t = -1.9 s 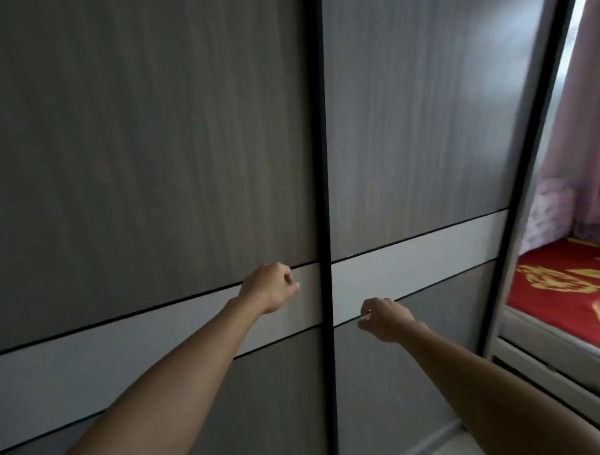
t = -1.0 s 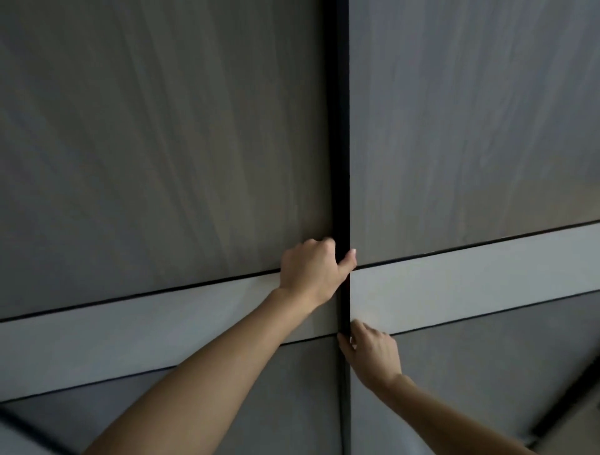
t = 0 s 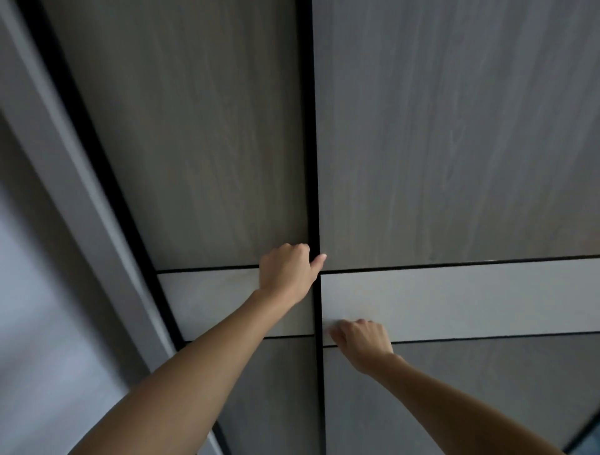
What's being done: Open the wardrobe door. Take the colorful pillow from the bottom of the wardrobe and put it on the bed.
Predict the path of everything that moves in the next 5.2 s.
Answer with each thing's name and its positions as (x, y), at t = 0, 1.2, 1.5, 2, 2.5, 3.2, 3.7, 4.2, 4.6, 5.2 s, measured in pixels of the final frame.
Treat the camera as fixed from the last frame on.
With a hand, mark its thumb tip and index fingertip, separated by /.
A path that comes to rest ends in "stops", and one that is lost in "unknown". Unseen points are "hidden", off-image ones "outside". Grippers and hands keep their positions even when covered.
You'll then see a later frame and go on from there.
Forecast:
gray sliding wardrobe door with white stripe: (478, 225) (375, 236) (467, 412) stops
colorful patterned pillow: hidden hidden (558, 419) (558, 419) (558, 419) (558, 419) (547, 403) (569, 412) (582, 422) outside
left hand: (323, 251)/(301, 267) (209, 289)/(200, 303) (374, 324)/(365, 333) outside outside (523, 426)/(501, 398) (502, 411)/(499, 409) (507, 395)/(502, 396) (544, 425)/(518, 413) outside
right hand: (333, 326)/(338, 332) (291, 338)/(303, 339) (450, 375)/(459, 378) outside outside (569, 416)/(560, 388) (545, 398)/(544, 396) (556, 388)/(557, 389) (568, 423)/(562, 413) outside

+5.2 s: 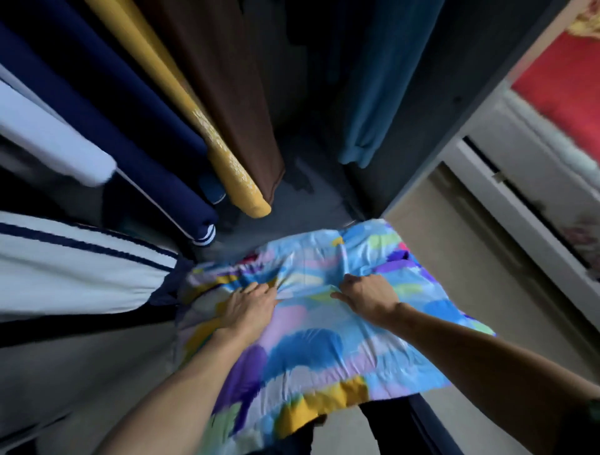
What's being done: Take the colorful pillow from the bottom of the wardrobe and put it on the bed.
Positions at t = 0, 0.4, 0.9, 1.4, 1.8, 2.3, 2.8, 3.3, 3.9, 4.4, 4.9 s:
colorful patterned pillow: (309, 324) (389, 440) outside outside outside outside outside outside outside outside outside
left hand: (271, 316)/(265, 310) (328, 364)/(323, 355) outside outside outside outside outside outside outside outside outside
right hand: (332, 293)/(348, 293) (432, 373)/(457, 381) outside outside outside outside outside outside outside outside outside

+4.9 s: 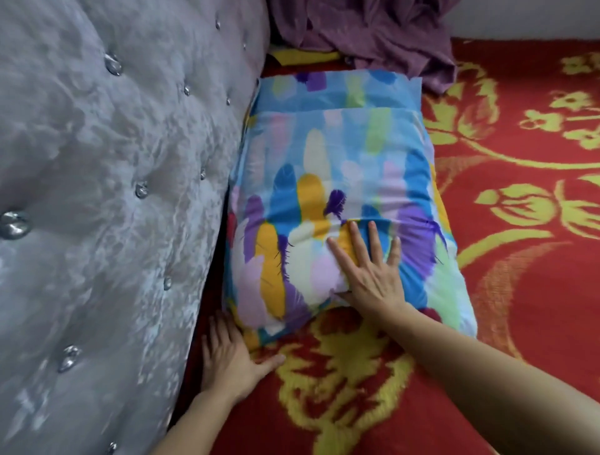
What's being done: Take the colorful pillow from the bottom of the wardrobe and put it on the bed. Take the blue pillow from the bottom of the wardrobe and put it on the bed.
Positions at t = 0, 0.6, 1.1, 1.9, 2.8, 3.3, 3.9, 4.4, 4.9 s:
colorful patterned pillow: (336, 202) (333, 174) (338, 172) stops
left hand: (286, 355)/(222, 314) (289, 347)/(225, 296) (278, 425)/(255, 380) unknown
right hand: (329, 296)/(333, 239) (324, 246)/(322, 194) (373, 403)/(370, 352) unknown

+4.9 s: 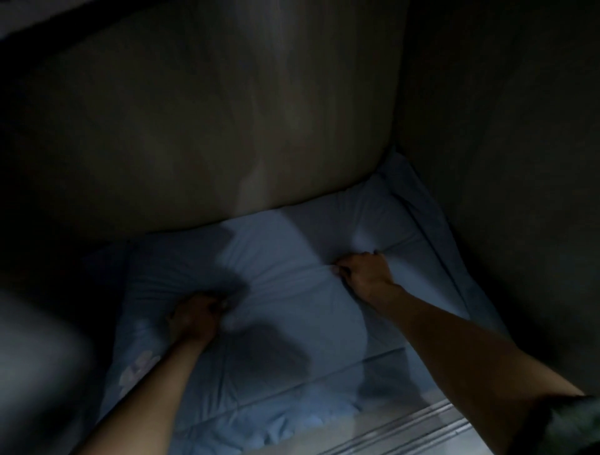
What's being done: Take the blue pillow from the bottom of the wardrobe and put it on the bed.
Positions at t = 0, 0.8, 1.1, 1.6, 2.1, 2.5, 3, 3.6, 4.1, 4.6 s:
blue pillow: (286, 314) outside hidden hidden hidden hidden hidden hidden hidden outside
left hand: (224, 300)/(221, 300) (152, 415)/(147, 440) unknown
right hand: (336, 263)/(334, 269) outside unknown

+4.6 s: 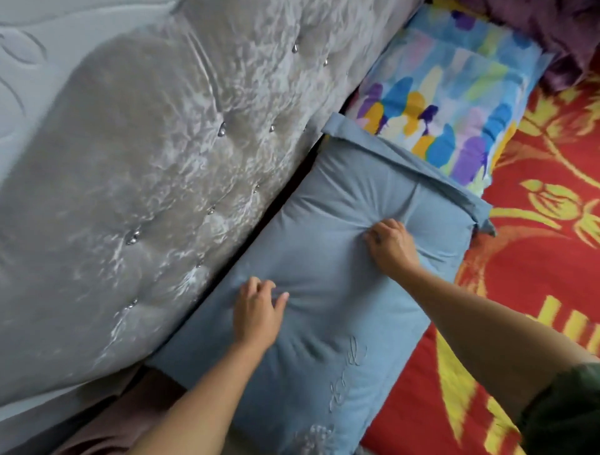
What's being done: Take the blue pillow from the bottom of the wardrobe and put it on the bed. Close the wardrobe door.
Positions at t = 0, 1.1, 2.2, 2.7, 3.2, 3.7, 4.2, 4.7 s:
blue pillow: (323, 291) (323, 290) outside stops
left hand: (285, 296)/(275, 293) (271, 291)/(261, 270) outside unknown
right hand: (368, 237)/(372, 236) (386, 280)/(403, 280) outside unknown

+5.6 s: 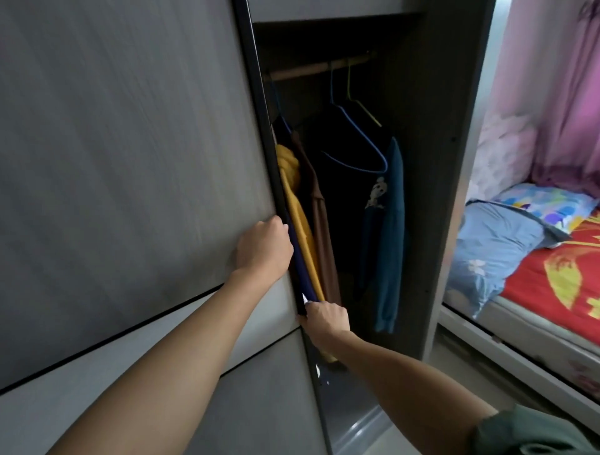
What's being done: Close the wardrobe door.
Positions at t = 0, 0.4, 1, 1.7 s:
gray sliding wardrobe door with white stripe: (136, 249) (236, 215) (321, 166) (361, 151)
left hand: (282, 221)/(276, 231) (342, 188)/(333, 196) (393, 176)/(397, 160) (422, 168)/(427, 148)
right hand: (297, 313)/(308, 313) (359, 277)/(367, 282) (386, 252)/(386, 262) (405, 237)/(419, 242)

